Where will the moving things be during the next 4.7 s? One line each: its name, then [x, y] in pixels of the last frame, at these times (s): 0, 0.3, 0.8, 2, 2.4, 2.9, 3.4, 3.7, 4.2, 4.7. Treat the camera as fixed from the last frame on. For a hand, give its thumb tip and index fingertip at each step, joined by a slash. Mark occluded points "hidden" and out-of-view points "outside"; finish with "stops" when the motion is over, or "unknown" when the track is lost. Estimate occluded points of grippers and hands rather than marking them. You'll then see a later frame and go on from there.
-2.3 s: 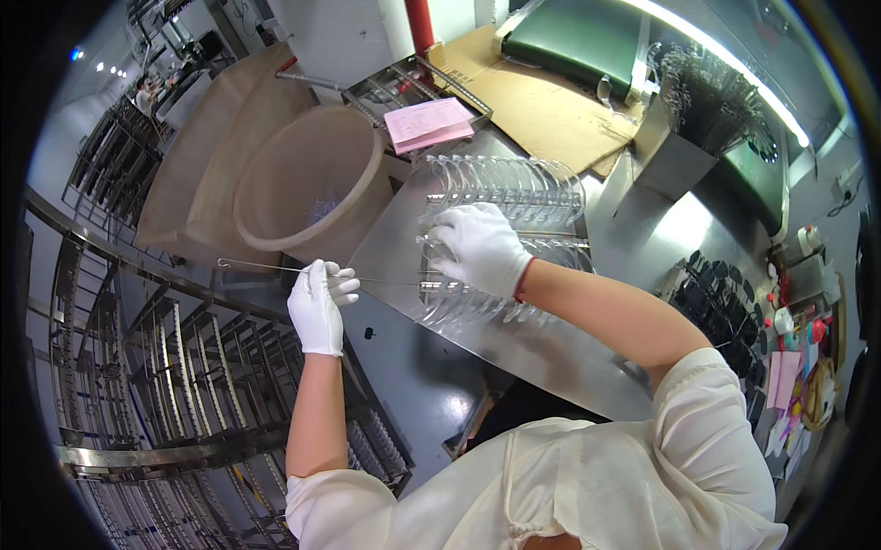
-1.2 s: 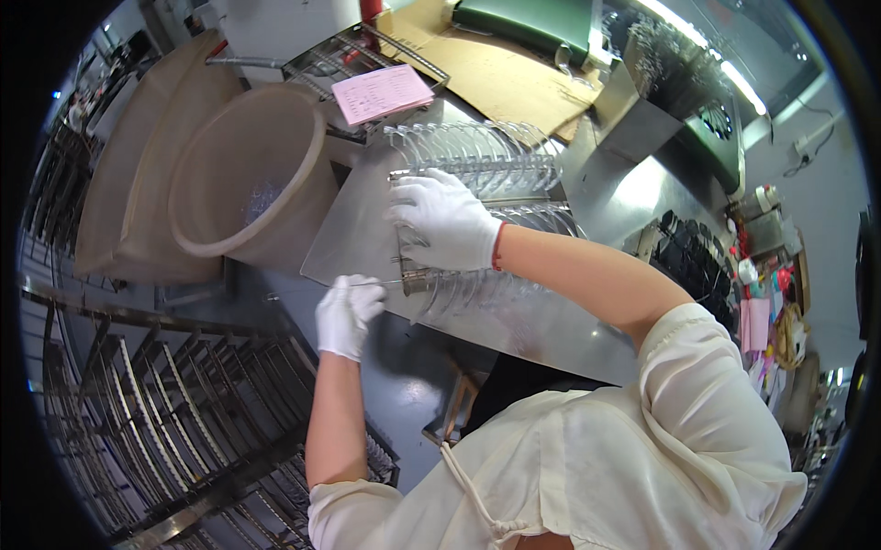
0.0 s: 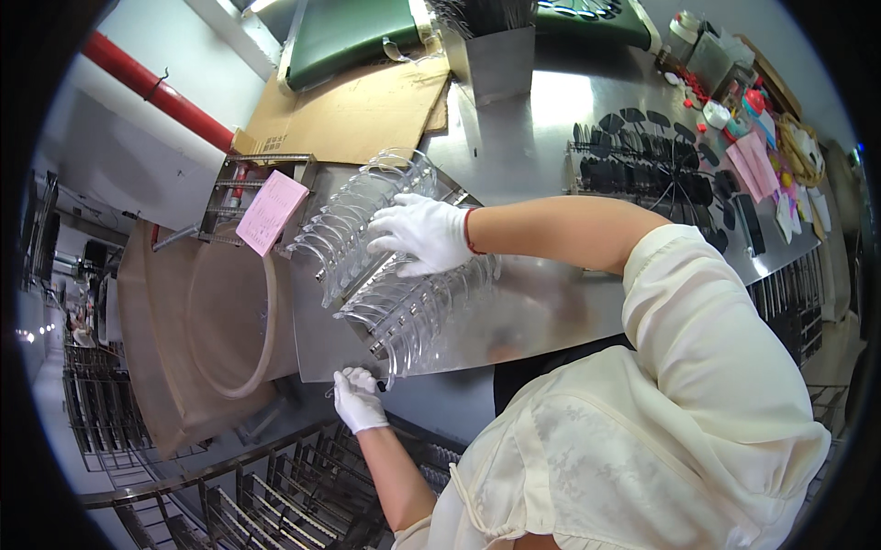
thin metal wire pin with looped end: [366, 379] [386, 362] hidden hidden hidden hidden hidden hidden hidden hidden
metal rack of clear lenses: [394, 261] [398, 259] [404, 257] [435, 205] [424, 241] [399, 283] [353, 465] [445, 500] [432, 495] [430, 507]
left hand: [332, 370]/[345, 367] [343, 361]/[358, 361] [342, 366]/[354, 362] [362, 346]/[346, 340] [371, 350]/[355, 337] [407, 333]/[415, 326] [406, 426]/[357, 423] [446, 488]/[427, 505] [437, 478]/[422, 500] [377, 525]/[359, 537]
right hand: [404, 272]/[375, 247] [400, 275]/[375, 248] [421, 240]/[395, 210] [485, 233]/[481, 227] [493, 234]/[487, 220] [506, 282]/[514, 280] [496, 397]/[490, 391] [480, 386]/[476, 378] [488, 364]/[484, 359] [495, 364]/[492, 360]

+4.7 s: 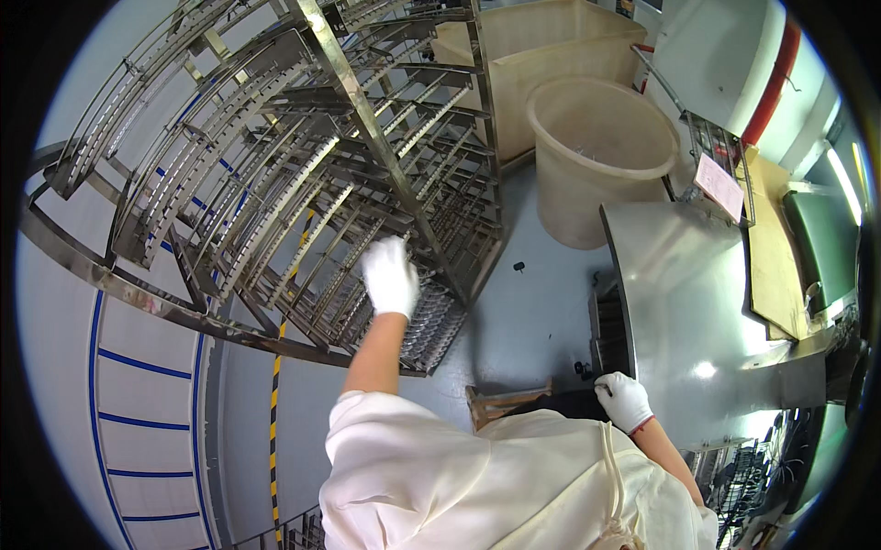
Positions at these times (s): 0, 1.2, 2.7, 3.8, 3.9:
clear curved visor lens: hidden [808, 278] [723, 218] [716, 227] [716, 224]
left hand: [403, 265]/[389, 243] [643, 315]/[647, 323] [627, 203]/[627, 209] [634, 86]/[646, 99] [648, 95]/[656, 107]
right hand: [598, 389]/[599, 385] [803, 300]/[801, 303] [689, 242]/[684, 261] stops

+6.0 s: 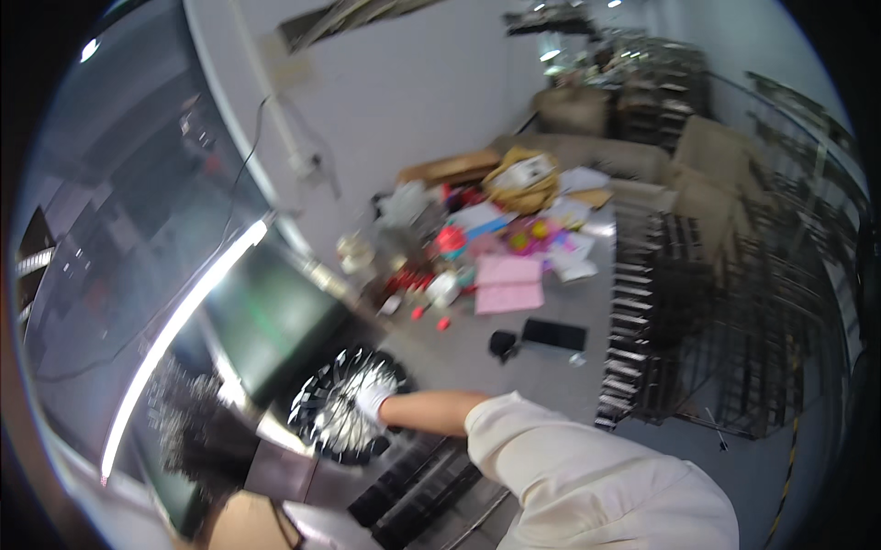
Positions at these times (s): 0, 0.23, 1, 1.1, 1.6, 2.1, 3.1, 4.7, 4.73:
black spoked lens holder wheel: [352, 400] [350, 372] [401, 479] [397, 502] [421, 537] outside [453, 547] hidden hidden
black spoked lens holder wheel: [348, 410] [345, 382] [382, 482] [379, 503] [411, 530] outside [445, 547] hidden hidden
left hand: outside [445, 534]/[425, 521] [441, 454]/[388, 430] [437, 461]/[381, 436] [438, 529]/[386, 476] outside/[428, 499] outside/[437, 521] [439, 522]/[382, 479] [437, 525]/[380, 483]
right hand: [360, 415]/[363, 404] [377, 376]/[363, 357] [474, 502]/[443, 478] [472, 515]/[436, 491] [469, 537]/[431, 511] [463, 480]/[433, 466] [502, 405]/[491, 408] [467, 466]/[451, 471] [456, 467]/[440, 471]

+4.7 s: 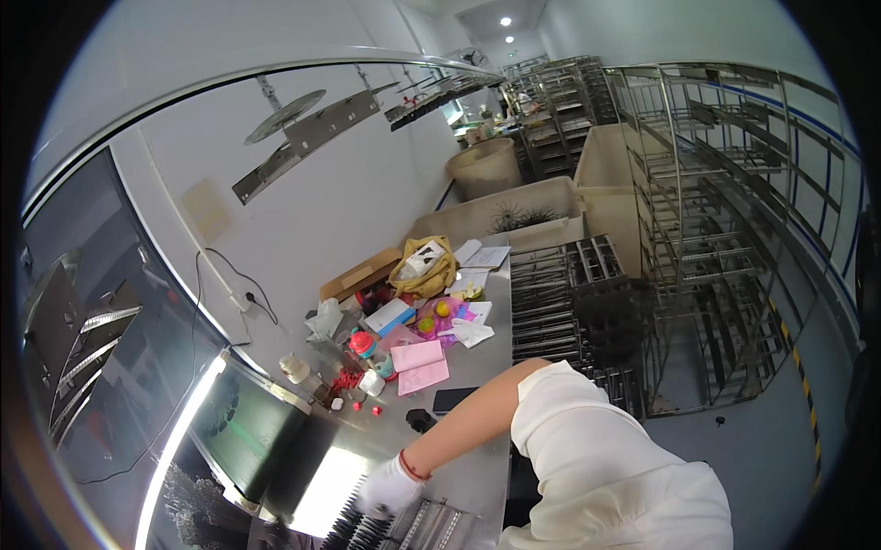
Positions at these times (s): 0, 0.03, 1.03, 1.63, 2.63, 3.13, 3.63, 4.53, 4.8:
left hand: outside/[312, 525] outside/[311, 528] outside/[290, 548] outside outside/[322, 545] outside/[297, 542] outside/[294, 542] outside/[288, 545] outside
right hand: [379, 515]/[367, 519] [361, 514]/[348, 517] [332, 539]/[314, 531] outside outside outside outside outside [360, 533]/[351, 524]

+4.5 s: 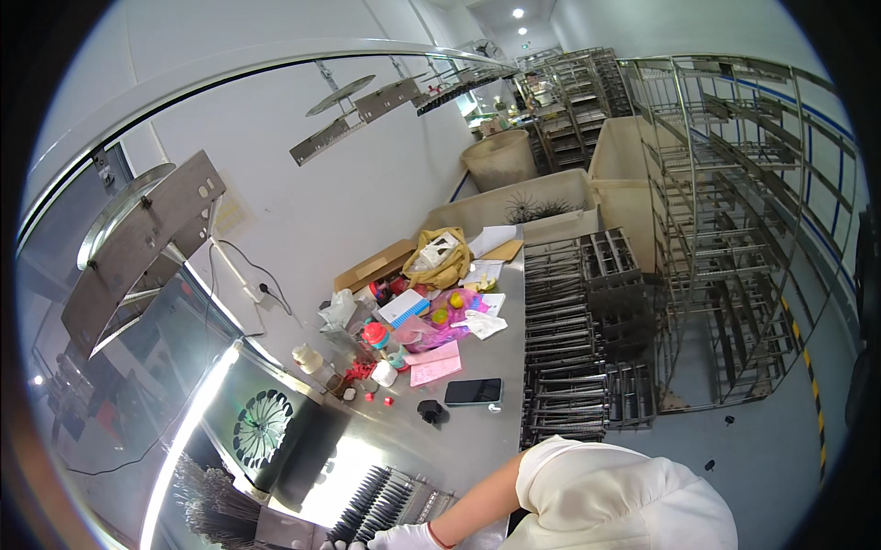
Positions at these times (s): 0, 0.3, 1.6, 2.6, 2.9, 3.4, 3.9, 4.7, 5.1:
stack of dark sunglass lenses: hidden [391, 524] [420, 543] outside outside outside outside outside outside
left hand: [326, 546]/[298, 536] outside/[282, 547] [333, 415]/[344, 394] outside outside outside outside outside outside
right hand: outside [371, 525]/[362, 516] [394, 541]/[388, 540] outside outside outside outside [437, 538]/[405, 533] [433, 538]/[391, 521]

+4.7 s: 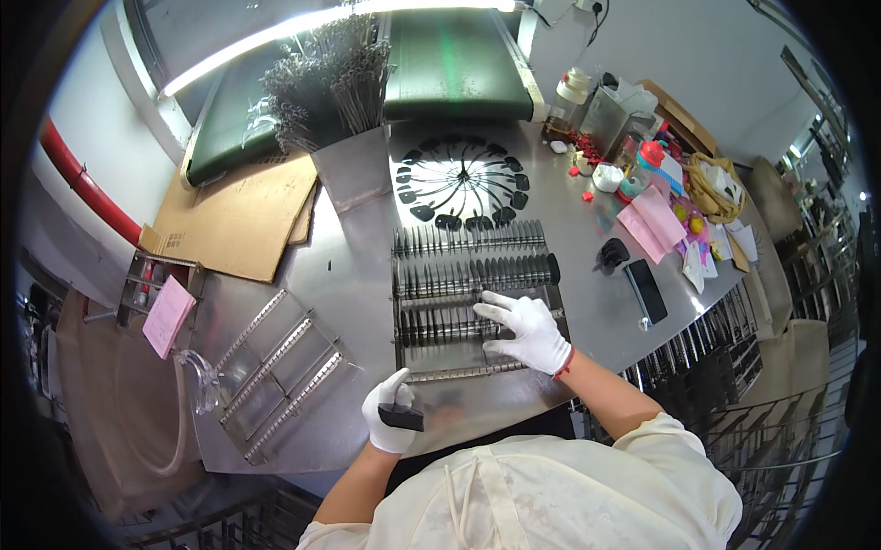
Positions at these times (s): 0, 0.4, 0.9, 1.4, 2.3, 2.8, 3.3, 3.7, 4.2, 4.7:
stack of dark sunglass lenses: [440, 326] [439, 324] [439, 324] [453, 322] [494, 317] [557, 318] stops
small stack of dark sunglass lenses: [401, 417] [418, 379] [528, 347] [496, 319] [533, 311] [557, 309] hidden hidden hidden hidden
metal rack of dark lenses: [475, 298] [475, 298] [475, 298] [475, 298] [475, 298] [475, 298] [467, 298] [461, 283] [482, 292] [497, 310]
left hand: [405, 387]/[405, 370] [438, 367]/[452, 364] [515, 396]/[511, 380] [454, 341]/[433, 295] [498, 356]/[495, 305] [455, 346]/[441, 298] [548, 344]/[549, 289] [560, 302]/[559, 241] [484, 334]/[472, 265] [352, 123]/[335, 139]
right hand: [490, 346]/[479, 309] [495, 346]/[496, 291] [529, 363]/[517, 326] [498, 339]/[487, 322] [535, 335]/[527, 313] [555, 334]/[552, 301] [550, 362]/[568, 309] [546, 340]/[553, 325] [556, 362]/[566, 336] [580, 382]/[586, 359]

